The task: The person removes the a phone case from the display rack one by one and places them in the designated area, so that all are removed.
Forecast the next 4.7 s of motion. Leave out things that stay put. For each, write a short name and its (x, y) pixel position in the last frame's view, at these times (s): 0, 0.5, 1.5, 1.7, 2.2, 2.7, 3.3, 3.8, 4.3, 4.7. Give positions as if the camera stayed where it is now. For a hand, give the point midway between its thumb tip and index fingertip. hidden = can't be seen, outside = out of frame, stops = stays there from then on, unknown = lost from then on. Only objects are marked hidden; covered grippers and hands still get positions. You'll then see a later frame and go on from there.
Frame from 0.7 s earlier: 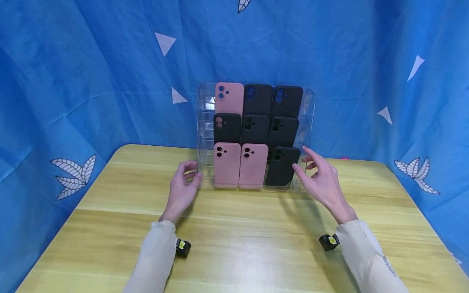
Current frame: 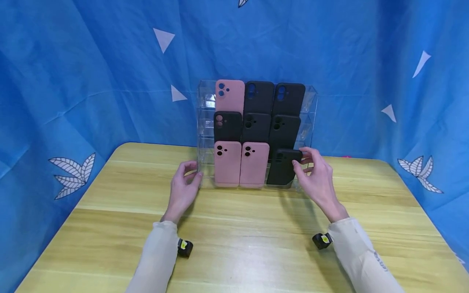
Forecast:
black phone case: (284, 167) (280, 166) (276, 169) (272, 175) (262, 191) (253, 202) (244, 209) (236, 212) (228, 213) (225, 214)
right hand: (297, 156) (293, 154) (289, 148) (286, 154) (274, 169) (264, 181) (252, 187) (244, 192) (237, 193) (234, 194)

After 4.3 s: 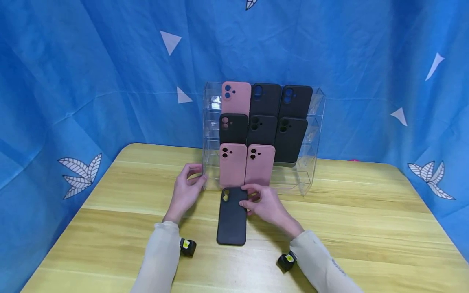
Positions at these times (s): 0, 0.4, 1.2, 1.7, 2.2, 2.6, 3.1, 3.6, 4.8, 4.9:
right hand: (242, 196) (239, 197) (242, 197) (248, 191) (261, 175) (271, 164) (274, 155) (271, 154) stops

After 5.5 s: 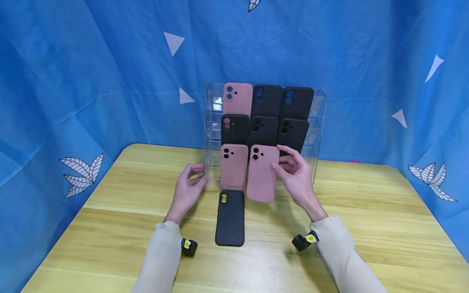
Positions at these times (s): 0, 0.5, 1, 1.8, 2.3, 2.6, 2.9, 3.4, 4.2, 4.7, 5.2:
pink phone case: (263, 173) (261, 189) (262, 200) (262, 213) (261, 217) stops
right hand: (276, 156) (274, 169) (272, 180) (268, 194) (267, 199) (266, 201) (266, 200) (265, 201) (267, 200) (266, 194) (264, 182)

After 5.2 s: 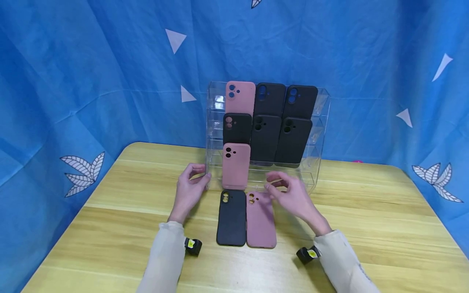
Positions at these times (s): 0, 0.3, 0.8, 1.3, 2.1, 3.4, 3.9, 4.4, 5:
pink phone case: (236, 166) (236, 166) (236, 166) (236, 166) (235, 167) (240, 164) (244, 173) (250, 179) (260, 188)
right hand: (266, 181) (264, 172) (258, 160) (253, 155) (248, 157) (252, 150) (256, 155) (262, 162) (273, 169)

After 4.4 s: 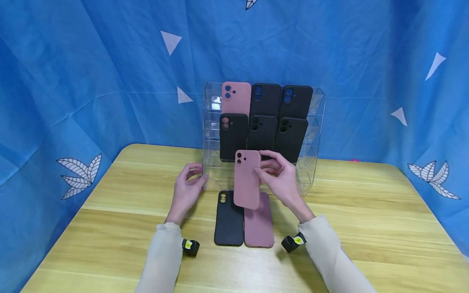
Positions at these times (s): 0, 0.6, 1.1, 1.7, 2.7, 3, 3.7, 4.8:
pink phone case: (247, 179) (258, 188) (269, 193) (279, 201) (289, 213) (288, 215) (288, 219) (286, 221)
right hand: (259, 161) (269, 169) (279, 173) (289, 180) (296, 190) (296, 193) (296, 198) (293, 203)

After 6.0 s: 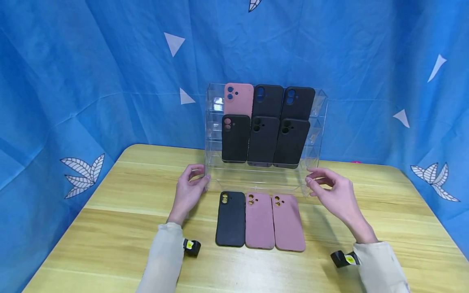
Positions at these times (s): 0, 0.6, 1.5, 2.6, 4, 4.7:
right hand: (307, 176) (311, 159) (311, 135) (306, 130) (308, 121) (308, 125)

